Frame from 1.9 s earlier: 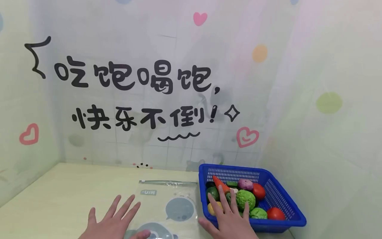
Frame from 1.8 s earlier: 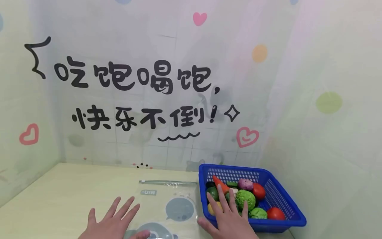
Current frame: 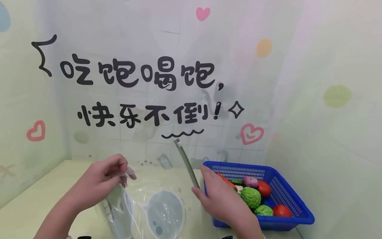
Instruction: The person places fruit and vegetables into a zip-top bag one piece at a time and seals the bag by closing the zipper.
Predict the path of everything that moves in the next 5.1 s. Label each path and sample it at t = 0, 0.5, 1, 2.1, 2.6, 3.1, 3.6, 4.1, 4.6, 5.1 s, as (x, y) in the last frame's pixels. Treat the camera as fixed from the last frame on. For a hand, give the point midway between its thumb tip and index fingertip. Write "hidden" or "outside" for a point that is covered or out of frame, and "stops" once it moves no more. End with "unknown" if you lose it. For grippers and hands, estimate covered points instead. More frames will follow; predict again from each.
clear zip-top bag: (154, 202) (159, 201) (175, 210) (175, 211) (162, 203) (187, 199) (172, 199) (175, 192) (184, 197) (193, 200)
orange carrot: (226, 181) (226, 181) (226, 181) (226, 181) (227, 182) (227, 184) (227, 185) (231, 182) (242, 157) (205, 208)
left hand: (117, 173) (117, 175) (140, 217) (162, 207) (119, 168) (160, 182) (153, 169) (159, 160) (172, 170) (187, 183)
right hand: (188, 179) (192, 189) (200, 166) (176, 199) (206, 173) (205, 170) (222, 187) (233, 183) (274, 148) (205, 173)

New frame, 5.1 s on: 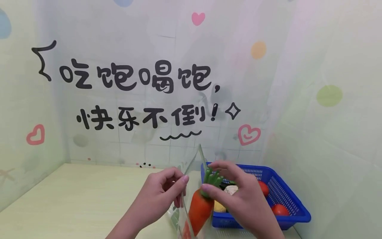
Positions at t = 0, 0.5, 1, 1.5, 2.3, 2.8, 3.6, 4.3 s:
clear zip-top bag: (190, 199) (188, 196) (181, 194) (186, 190) (186, 194) (185, 193) (184, 194) (184, 197)
orange carrot: (201, 207) (189, 205) (175, 232) (179, 227) (183, 230) (184, 231) (184, 233) (185, 237)
left hand: (183, 183) (174, 174) (150, 158) (151, 154) (159, 182) (158, 182) (152, 181) (160, 178)
right hand: (200, 173) (197, 165) (203, 161) (194, 170) (208, 181) (204, 180) (207, 175) (216, 168)

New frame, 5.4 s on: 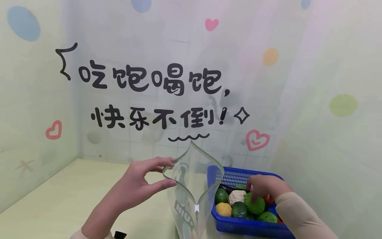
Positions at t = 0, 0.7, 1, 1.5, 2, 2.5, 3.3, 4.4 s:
clear zip-top bag: (192, 194) (193, 192) (195, 192) (191, 192) (184, 187) (188, 189) stops
orange carrot: (193, 234) (190, 229) (187, 228) (181, 227) (178, 213) (180, 216) (178, 216) (177, 217)
bumpy green custard apple: (255, 203) (251, 182) (228, 140) (190, 205) (183, 224) (184, 227) stops
left hand: (169, 178) (172, 175) (176, 175) (173, 175) (156, 159) (164, 165) stops
right hand: (241, 197) (239, 179) (222, 141) (196, 172) (204, 153) (207, 143) (229, 192) (234, 202)

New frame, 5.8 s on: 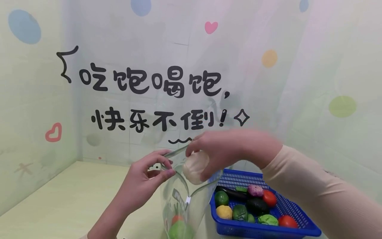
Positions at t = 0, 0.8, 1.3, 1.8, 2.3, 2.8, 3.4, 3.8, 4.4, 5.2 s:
white cauliflower: (196, 167) (176, 208) (175, 207) (178, 206) (174, 208) (177, 207) (175, 208) stops
yellow lemon: (224, 212) (224, 212) (224, 212) (224, 212) (221, 211) (222, 211) (223, 175) (219, 136) (195, 160) (187, 219)
right hand: (189, 167) (196, 153) (221, 164) (218, 209) (215, 215) (214, 213) (216, 178) (215, 140) (190, 162) (209, 147)

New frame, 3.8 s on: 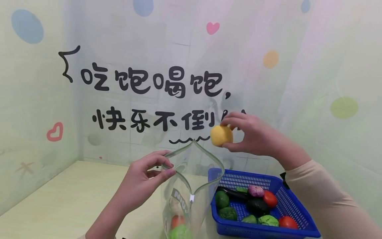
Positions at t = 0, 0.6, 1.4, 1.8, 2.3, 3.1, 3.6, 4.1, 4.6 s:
yellow lemon: (221, 135) (198, 159) (189, 217) (190, 217) (189, 216) (190, 217) (188, 218) (186, 220) (185, 218)
long green pepper: (249, 219) (249, 219) (249, 219) (249, 219) (250, 218) (248, 192) (233, 134) (207, 159) (182, 185)
right hand: (216, 140) (192, 161) (210, 147) (217, 169) (239, 217) (248, 193) (235, 135) (212, 159) (185, 180)

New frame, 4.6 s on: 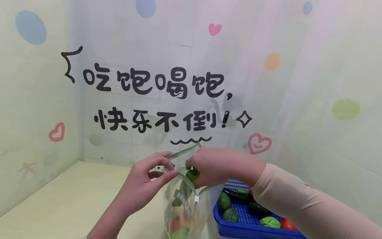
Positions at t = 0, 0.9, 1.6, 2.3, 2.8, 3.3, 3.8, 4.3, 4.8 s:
bumpy green custard apple: (180, 234) (179, 230) (190, 231) (187, 233) (188, 233) (188, 232) (188, 234) (188, 234) (185, 235)
yellow lemon: (190, 218) (183, 212) (197, 214) (197, 218) (197, 219) (197, 219) (197, 218) (198, 220) (199, 222)
long green pepper: (187, 186) (169, 211) (181, 211) (180, 211) (182, 213) (182, 213) (182, 212) (183, 213) (176, 225)
light green cabbage: (270, 223) (270, 223) (270, 223) (270, 223) (264, 220) (252, 212) (251, 174) (240, 159) (181, 211)
left hand: (170, 172) (162, 165) (167, 169) (169, 171) (171, 172) (170, 172) (171, 173) stops
right hand: (188, 181) (193, 169) (207, 149) (262, 211) (268, 220) (241, 210) (238, 173) (230, 157) (220, 162)

